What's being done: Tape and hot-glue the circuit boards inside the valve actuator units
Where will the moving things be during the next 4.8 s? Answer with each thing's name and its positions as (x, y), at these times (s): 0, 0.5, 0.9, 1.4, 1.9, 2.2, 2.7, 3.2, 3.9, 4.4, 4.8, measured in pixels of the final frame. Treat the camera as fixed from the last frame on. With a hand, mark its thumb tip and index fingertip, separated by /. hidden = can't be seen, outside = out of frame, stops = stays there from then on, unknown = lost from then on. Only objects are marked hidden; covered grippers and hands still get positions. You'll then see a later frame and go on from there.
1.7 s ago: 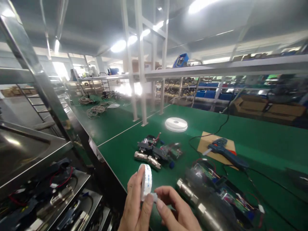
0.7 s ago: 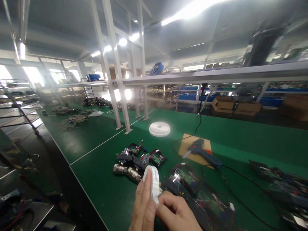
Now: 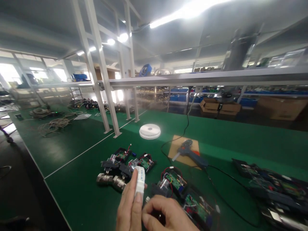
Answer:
small white tape roll: (139, 184) (143, 154) (146, 157) (148, 159) (137, 157) (130, 155) (125, 156) (136, 157) (138, 158) stops
small blue wired battery: (141, 180) (141, 180) (141, 180) (141, 180) (141, 180) (141, 180) (147, 168) (152, 156) (149, 158) (148, 159) (148, 156)
left hand: (135, 191)/(133, 172) (147, 162)/(143, 146) (148, 167)/(144, 151) (149, 167)/(141, 152) unknown
right hand: (146, 215)/(144, 220) (184, 158)/(185, 165) (180, 152)/(179, 157) (186, 153)/(186, 155) (186, 153)/(187, 151) (165, 154)/(164, 157) (142, 178)/(142, 180) (151, 156)/(151, 160) (149, 159)/(147, 162) (148, 160)/(146, 163) (147, 158)/(149, 162)

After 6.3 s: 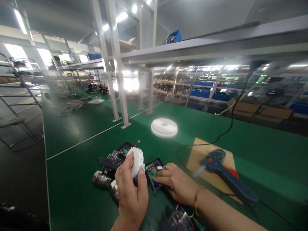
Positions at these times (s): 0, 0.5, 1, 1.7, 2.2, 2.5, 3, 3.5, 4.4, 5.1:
small white tape roll: (136, 162) (135, 162) (134, 162) (135, 163) (130, 161) (98, 161) (100, 151) (104, 132) (114, 140) (119, 142)
valve actuator unit with open circuit board housing: (150, 175) (150, 175) (150, 175) (150, 175) (150, 175) (136, 177) (127, 179) (134, 178) stops
small blue wired battery: (141, 154) (141, 154) (141, 154) (141, 154) (141, 154) (141, 154) (141, 154) (145, 153) (139, 144) (135, 143)
left hand: (140, 170)/(131, 154) (139, 170)/(130, 154) (139, 170)/(130, 153) (139, 171)/(131, 154) (134, 169)/(123, 153) (101, 167)/(83, 156) (109, 149)/(106, 140) (110, 136)/(108, 127) (118, 145)/(115, 135) (124, 147)/(124, 139)
right hand: (160, 183)/(152, 184) (158, 186)/(153, 188) (159, 187)/(154, 184) (166, 183)/(160, 180) (161, 184)/(163, 187) (165, 186)/(164, 186) (130, 177)/(131, 169) (150, 152)/(143, 148) (136, 148)/(135, 146) (134, 147)/(132, 145)

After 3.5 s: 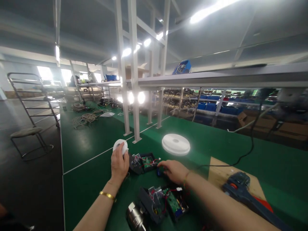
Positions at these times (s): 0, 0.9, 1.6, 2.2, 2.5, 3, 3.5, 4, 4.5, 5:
small white tape roll: (120, 149) (130, 158) (135, 159) (136, 160) (136, 159) (137, 159) (135, 156) (135, 156) stops
small blue wired battery: (159, 173) (153, 162) (150, 162) (148, 162) (147, 162) (148, 161) (152, 158) (152, 164) (152, 167) (152, 172)
left hand: (126, 153)/(124, 144) (134, 163)/(131, 152) (140, 166)/(140, 157) (138, 166)/(142, 156) (139, 167)/(143, 156) (141, 167)/(145, 155) (140, 164)/(137, 151) (145, 165)/(142, 150) (144, 169)/(143, 151) (143, 168)/(144, 150)
right hand: (165, 172)/(157, 167) (152, 167)/(149, 165) (149, 166)/(147, 163) (148, 165)/(147, 162) (148, 165)/(146, 162) (148, 165)/(148, 163) (152, 161)/(152, 160) (155, 167)/(151, 164) (153, 170)/(151, 167) (155, 173)/(150, 172)

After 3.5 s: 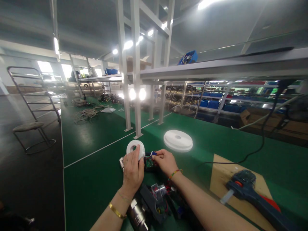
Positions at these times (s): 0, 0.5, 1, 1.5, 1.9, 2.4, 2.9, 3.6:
small blue wired battery: (154, 154) (154, 160) (154, 163) (153, 168) (149, 169) (148, 173) (152, 174) (151, 172)
left hand: (141, 159)/(139, 146) (146, 161)/(143, 146) (146, 164)/(144, 146) (145, 163)/(145, 146) stops
right hand: (153, 156)/(154, 155) (157, 163)/(152, 160) (154, 165)/(152, 162) (156, 169)/(151, 167) (153, 170)/(146, 168) (154, 175)/(151, 174) (155, 177)/(152, 175) (155, 173)/(153, 172)

